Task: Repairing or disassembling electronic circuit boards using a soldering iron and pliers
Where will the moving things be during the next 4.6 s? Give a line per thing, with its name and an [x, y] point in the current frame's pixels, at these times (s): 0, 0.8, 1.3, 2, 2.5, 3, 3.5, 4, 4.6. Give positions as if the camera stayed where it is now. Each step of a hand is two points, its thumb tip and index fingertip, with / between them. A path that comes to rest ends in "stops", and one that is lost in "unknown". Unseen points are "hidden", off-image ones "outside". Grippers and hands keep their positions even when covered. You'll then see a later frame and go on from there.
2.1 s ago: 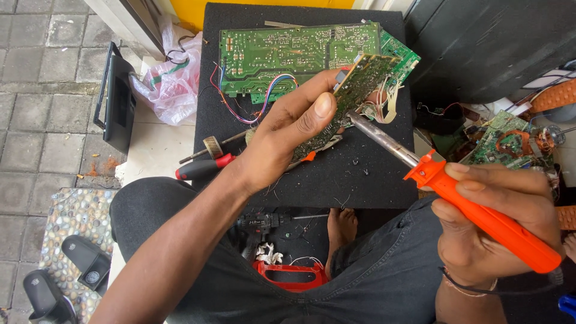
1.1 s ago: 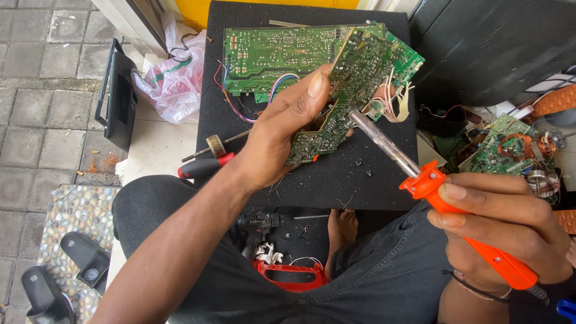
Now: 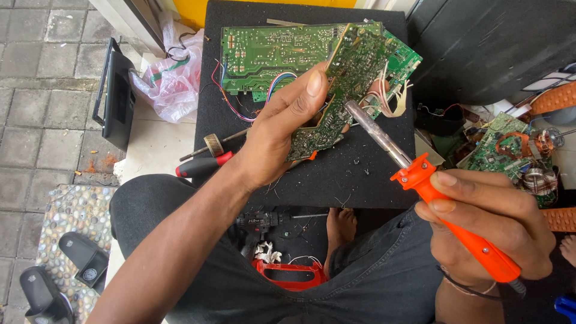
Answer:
green and yellow circuit board with white ribbon cable: [343, 89] [345, 92] [344, 87] [339, 81] [344, 86] [345, 86] [346, 88] [347, 89] [311, 95]
orange-handled soldering iron: [427, 182] [433, 178] [432, 176] [434, 183] [426, 183] [427, 181] [428, 181] [436, 178] [405, 183]
left hand: [320, 80]/[355, 61] [324, 84]/[358, 78] [318, 80]/[350, 81] [312, 72]/[337, 77] [317, 74]/[346, 82] [320, 78]/[357, 66] [319, 78]/[353, 70] [320, 86]/[341, 65] [289, 73]/[288, 102]
right hand: [412, 198]/[437, 209] [428, 202]/[459, 195] [426, 200]/[458, 193] [423, 203]/[459, 211] [421, 197]/[444, 213] [416, 198]/[446, 211] [424, 205]/[453, 205] [434, 202]/[465, 192] outside

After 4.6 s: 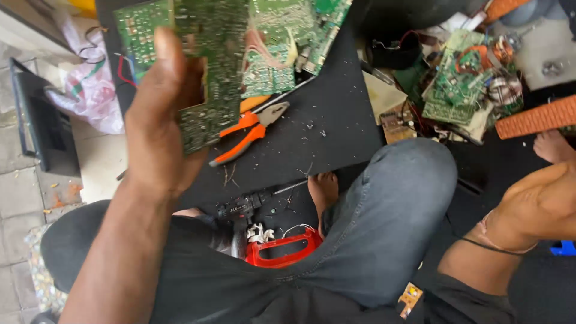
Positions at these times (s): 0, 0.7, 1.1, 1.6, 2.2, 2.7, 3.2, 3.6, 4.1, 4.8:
green and yellow circuit board with white ribbon cable: [212, 67] [270, 79] [301, 84] [308, 84] [328, 60] [319, 88] [314, 94] [325, 83] [349, 44] [352, 55]
small black and silver electronic component: hidden hidden hidden hidden hidden hidden [273, 97] [289, 109] [292, 113] [293, 105]
left hand: [168, 49]/[194, 83] [274, 86]/[260, 48] [321, 125]/[289, 52] [317, 109]/[286, 51] [268, 148]/[245, 123] [309, 114]/[288, 95] [263, 105]/[267, 102] [287, 112]/[284, 103] [296, 125]/[287, 101] [297, 115]/[291, 95]
right hand: [562, 159]/[561, 170] [352, 145]/[357, 131] [355, 134]/[351, 130] [299, 122]/[300, 138] [330, 64]/[321, 54] [309, 107]/[304, 76] [313, 112]/[305, 83] [321, 103]/[313, 70] [341, 64]/[350, 26] [342, 79]/[341, 34]

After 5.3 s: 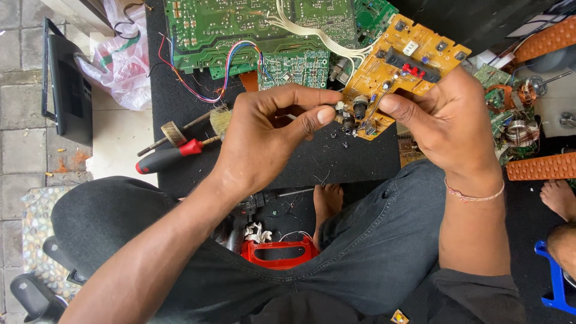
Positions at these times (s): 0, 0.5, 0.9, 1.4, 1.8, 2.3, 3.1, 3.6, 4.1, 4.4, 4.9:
green and yellow circuit board with white ribbon cable: [399, 76] [398, 76] [397, 75] [395, 77] [382, 82] [395, 70] [422, 57] [418, 68] [415, 67] [398, 64] [365, 78]
small black and silver electronic component: [340, 109] [338, 113] [339, 115] [340, 114] [335, 103] [335, 98] [329, 101] [331, 137] [327, 128] stops
left hand: [332, 112]/[338, 98] [335, 116]/[337, 98] [336, 118]/[338, 102] [335, 118]/[337, 104] [326, 115]/[337, 93] [325, 110]/[336, 98] [322, 106]/[336, 118] [326, 138]/[317, 140] [297, 87]/[300, 69] [327, 98]/[322, 93] [337, 101]/[328, 95]
right hand: [384, 100]/[389, 58] [381, 100]/[385, 66] [382, 102]/[390, 61] [381, 102]/[386, 60] [374, 96]/[378, 57] [395, 83]/[386, 51] [429, 64]/[428, 26] [429, 74]/[424, 32] [424, 81]/[416, 38] [394, 84]/[393, 33] [357, 100]/[358, 66]

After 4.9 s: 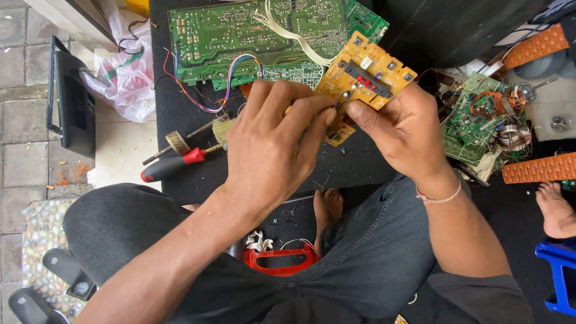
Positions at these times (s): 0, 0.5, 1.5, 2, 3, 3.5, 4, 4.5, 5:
green and yellow circuit board with white ribbon cable: [356, 86] [341, 91] [330, 86] [312, 84] [310, 83] [311, 99] [318, 95] [316, 97] [312, 96]
left hand: [331, 107]/[323, 102] [331, 109]/[318, 114] [321, 103]/[314, 91] [311, 94]/[310, 75] [309, 90]/[303, 101] [315, 96]/[312, 91] [300, 87]/[310, 93] [305, 90]/[311, 96] [302, 96]/[303, 93]
right hand: [350, 107]/[350, 76] [339, 116]/[336, 91] [340, 145]/[318, 80] [345, 136]/[330, 77] [330, 129]/[329, 81] [319, 140]/[319, 88] [341, 133]/[313, 86] [336, 141]/[314, 83] [326, 146]/[325, 85]

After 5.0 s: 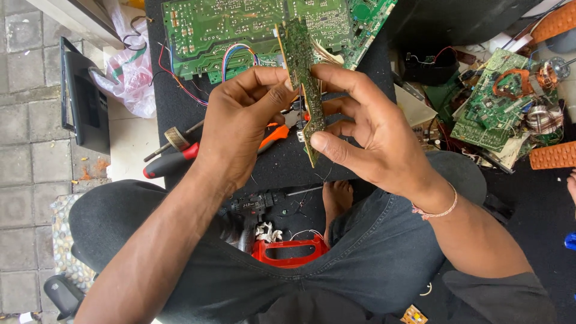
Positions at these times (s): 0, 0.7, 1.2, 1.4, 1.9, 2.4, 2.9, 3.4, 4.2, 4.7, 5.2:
green and yellow circuit board with white ribbon cable: [302, 86] [313, 83] [317, 83] [312, 86] [306, 85] [311, 70] [301, 70] [290, 61] [312, 76] [309, 75] [321, 63]
left hand: [293, 86]/[295, 82] [296, 82]/[291, 67] [296, 81]/[285, 68] [297, 83]/[286, 67] [295, 84]/[295, 75] [306, 98]/[282, 110] [299, 85]/[294, 95] [275, 66]/[276, 76] [312, 100]/[301, 88] [307, 116]/[294, 85] [309, 104]/[302, 70]
right hand: [316, 139]/[316, 73] [339, 124]/[309, 73] [349, 127]/[311, 71] [340, 134]/[311, 66] [327, 138]/[313, 70] [310, 127]/[333, 64] [318, 122]/[326, 69] [342, 167]/[338, 92] [385, 153]/[385, 158] [379, 130]/[379, 132] [414, 135]/[416, 137]

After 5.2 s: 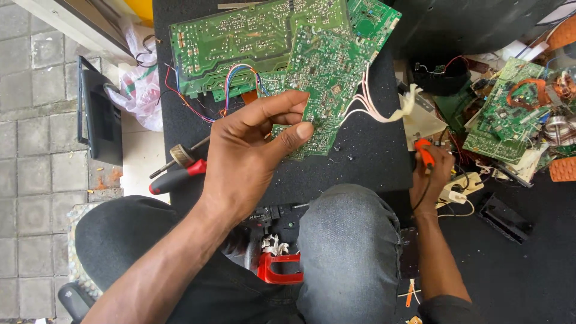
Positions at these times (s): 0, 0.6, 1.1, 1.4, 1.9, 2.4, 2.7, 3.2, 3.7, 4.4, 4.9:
green and yellow circuit board with white ribbon cable: [324, 90] [323, 97] [331, 102] [333, 102] [340, 103] [340, 103] [336, 105] [338, 110] [341, 110] stops
orange-handled soldering iron: [424, 151] outside [490, 194] [451, 184] [451, 187] [446, 185] [441, 180] [444, 180] [450, 179] stops
left hand: [312, 131]/[305, 97] [318, 141]/[302, 99] [322, 146]/[299, 94] [322, 148]/[305, 99] [328, 151]/[314, 102] [325, 151]/[317, 104] [326, 153]/[322, 104] [332, 154]/[328, 104] [336, 159]/[329, 106] stops
right hand: [426, 151]/[428, 153] outside [524, 231]/[547, 200] [470, 222]/[494, 198] [467, 224]/[501, 204] [461, 220]/[492, 203] [457, 216]/[487, 193] [462, 211]/[490, 187] [467, 210]/[502, 188] stops

